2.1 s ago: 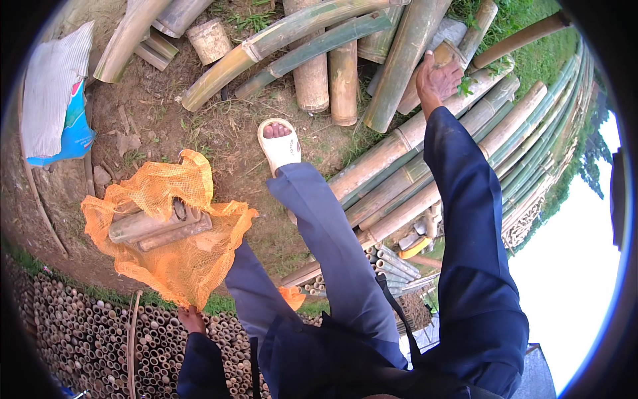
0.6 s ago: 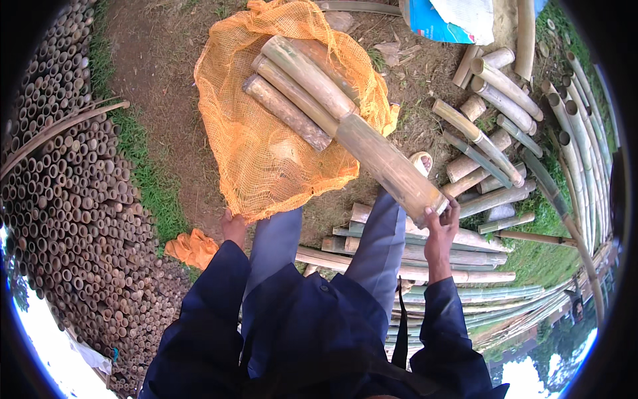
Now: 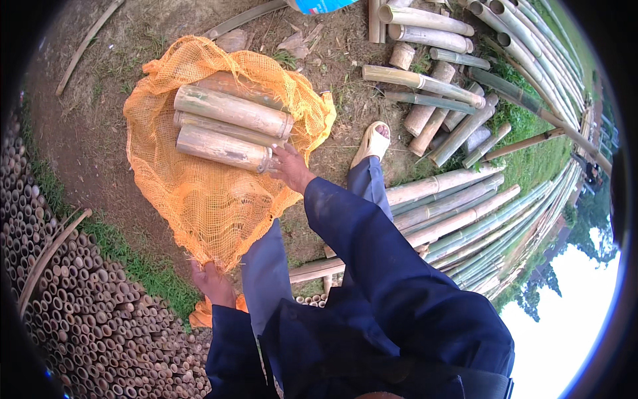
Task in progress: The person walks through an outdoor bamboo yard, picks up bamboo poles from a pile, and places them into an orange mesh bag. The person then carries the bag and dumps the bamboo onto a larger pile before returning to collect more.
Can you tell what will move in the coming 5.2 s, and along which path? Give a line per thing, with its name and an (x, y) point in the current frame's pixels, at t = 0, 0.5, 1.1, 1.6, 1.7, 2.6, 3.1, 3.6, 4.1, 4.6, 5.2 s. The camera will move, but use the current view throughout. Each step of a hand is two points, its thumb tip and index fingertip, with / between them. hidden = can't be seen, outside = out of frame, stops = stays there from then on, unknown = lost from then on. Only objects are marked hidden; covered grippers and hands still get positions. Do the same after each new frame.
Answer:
orange mesh bag: (221, 150) (242, 136) (241, 139) (236, 140) (238, 140) (225, 130) (217, 137) (214, 149) (212, 144) (210, 142) (195, 160)
long greenish bamboo piece: (427, 20) (427, 20) (427, 20) (432, 21) (439, 24) (550, 182) (449, 301) (454, 284) (486, 293) (463, 327) (290, 276)
left hand: (211, 263)/(198, 250) (248, 225)/(232, 216) (263, 229)/(244, 223) (273, 239)/(255, 234) (273, 240)/(257, 234) (218, 194)/(213, 185) (216, 201)/(212, 190) (230, 225)/(229, 214) (225, 233)/(222, 222) (227, 229)/(218, 218) (229, 240)/(223, 236)
right hand: (275, 146)/(285, 146) (414, 114)/(422, 109) (425, 85)/(438, 67) (371, 20)/(380, 12) (386, 33)/(392, 20) (543, 225)/(540, 210) (458, 311)/(455, 300) (465, 306)/(462, 293) (496, 310)/(491, 295) (490, 335)/(480, 321) (428, 307)/(407, 280)

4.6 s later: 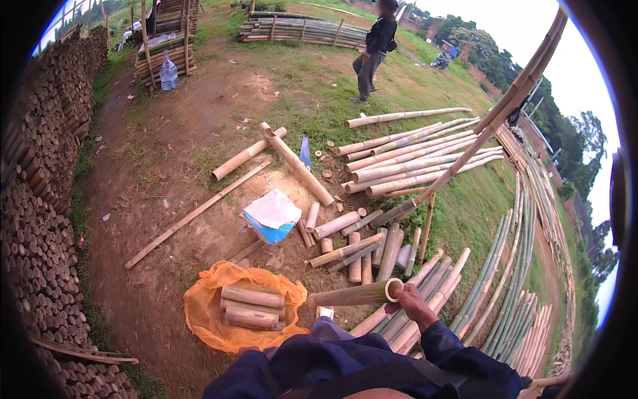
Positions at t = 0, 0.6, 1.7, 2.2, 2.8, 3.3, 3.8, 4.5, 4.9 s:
orange mesh bag: (244, 307) (238, 316) (238, 323) (248, 325) (252, 320) (259, 313) (255, 323) (251, 327) (260, 332)
long greenish bamboo piece: (357, 294) (286, 302) (248, 329) (257, 338) (258, 343) stops
tan bamboo piece with green streaks: (367, 266) (367, 266) (367, 266) (367, 266) (367, 266) (367, 266) (367, 266) (363, 271) (354, 276)
left hand: (260, 355)/(253, 353) (262, 358)/(258, 358) (263, 373)/(245, 364) (267, 372)/(252, 361) (275, 369)/(263, 363) (274, 360)/(261, 352) (275, 369)/(265, 366) (271, 374)/(271, 377) (270, 381)/(262, 381)
right hand: (393, 294)/(387, 297) (329, 292)/(320, 292) (287, 323)/(282, 325) (302, 331)/(298, 334) (305, 326)/(319, 319) (315, 322)/(317, 321) (364, 279)/(378, 279) (361, 285)/(370, 286) (360, 288)/(358, 293)

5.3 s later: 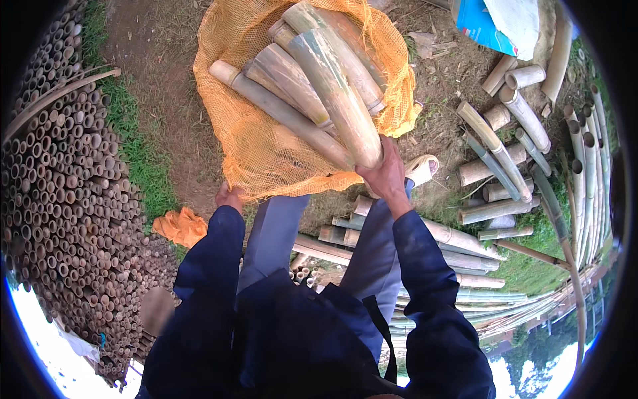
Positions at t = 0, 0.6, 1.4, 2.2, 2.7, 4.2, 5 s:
orange mesh bag: (304, 100) (296, 100) (280, 89) (300, 112) (286, 113) (283, 74) (298, 87)
thick brownish bamboo piece: (344, 55) (344, 55) (344, 55) (344, 55) (344, 55) (327, 44) (294, 49)
long greenish bamboo piece: (282, 113) (282, 113) (282, 113) (282, 113) (282, 113) (232, 75) (223, 105)
tan bamboo piece with green streaks: (337, 98) (319, 81) (319, 81) (319, 81) (319, 81) (315, 78) (289, 83)
thick speckled bamboo piece: (490, 164) (490, 164) (480, 168) (443, 204) (273, 114) (257, 88) (263, 108)
left hand: (239, 186)/(236, 173) (244, 195)/(242, 177) (230, 204)/(231, 191) (234, 192)/(232, 190) (244, 198)/(255, 211) (212, 47)/(192, 56) (213, 61)/(216, 63)
right hand: (359, 165)/(381, 135) (392, 100)/(409, 91) (463, 162)/(470, 179) (437, 266)/(453, 237) (312, 160)/(327, 128) (377, 153)/(372, 153) (359, 179)/(347, 178)

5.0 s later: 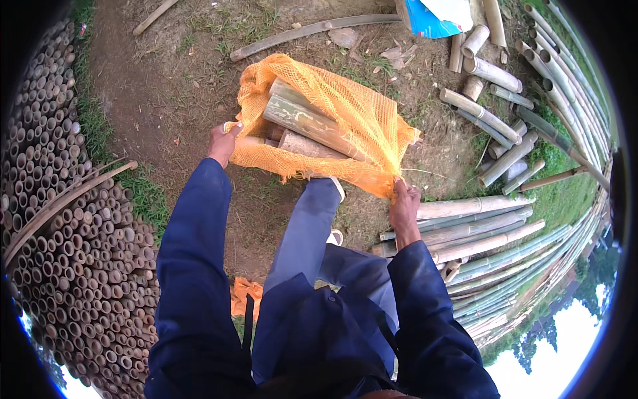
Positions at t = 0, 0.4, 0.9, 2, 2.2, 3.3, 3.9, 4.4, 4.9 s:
orange mesh bag: (324, 125) (372, 181) (421, 328) (306, 394) (289, 394) outside outside outside outside
thick brownish bamboo piece: (304, 97) (360, 156) (431, 297) (305, 379) (283, 382) outside outside outside outside
long greenish bamboo piece: (265, 159) (278, 178) (399, 291) hidden hidden hidden hidden hidden hidden
tan bamboo piece with green streaks: (314, 125) (361, 181) (416, 319) (304, 388) (285, 391) outside outside outside outside
thick speckled bamboo piece: (309, 148) (355, 208) (400, 338) (310, 395) (292, 395) outside outside outside outside
left hand: (240, 126)/(241, 127) (257, 144)/(263, 139) (434, 294)/(431, 297) outside outside outside outside outside outside
right hand: (398, 177)/(388, 181) (413, 243)/(402, 247) (397, 352)/(395, 350) (231, 390)/(233, 387) (212, 394)/(213, 390) outside outside outside outside

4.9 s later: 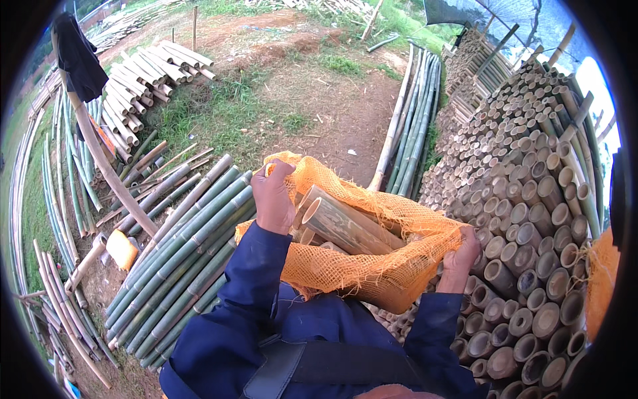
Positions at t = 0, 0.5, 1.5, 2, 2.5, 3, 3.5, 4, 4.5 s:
orange mesh bag: (354, 234) (375, 125) (323, 31) (303, 14) (289, 3) outside outside outside outside
thick brownish bamboo piece: (357, 212) (371, 113) (322, 27) (301, 11) (288, 1) outside outside outside outside
tan bamboo piece with green streaks: (347, 227) (370, 105) (325, 34) (305, 13) (291, 10) outside outside outside outside
thick speckled bamboo piece: (334, 249) (360, 135) (324, 34) (303, 16) (291, 5) outside outside outside outside
left hand: (287, 164)/(282, 168) (324, 77)/(322, 77) (292, 15)/(291, 15) (281, 2)/(281, 2) outside outside outside outside outside
right hand: (462, 226)/(462, 226) (448, 130)/(446, 130) (364, 35)/(363, 35) (338, 15)/(336, 16) (315, 5)/(314, 5) outside outside stops

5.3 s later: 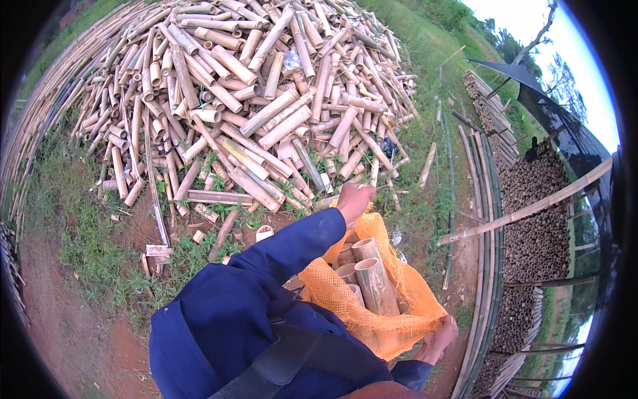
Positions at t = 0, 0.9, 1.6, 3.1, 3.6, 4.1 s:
orange mesh bag: (369, 289) (312, 33) (375, 113) hidden hidden (321, 77)
tan bamboo piece with green streaks: (377, 287) (264, 24) (327, 106) (327, 106) (327, 106) hidden
left hand: (374, 188)/(370, 194) (204, 301)/(200, 303) (249, 314)/(246, 314) (229, 318)/(223, 315) (229, 302)/(222, 299) (275, 299)/(271, 300)
right hand: (445, 316)/(443, 313) (323, 27)/(321, 26) (405, 75)/(403, 74) unknown

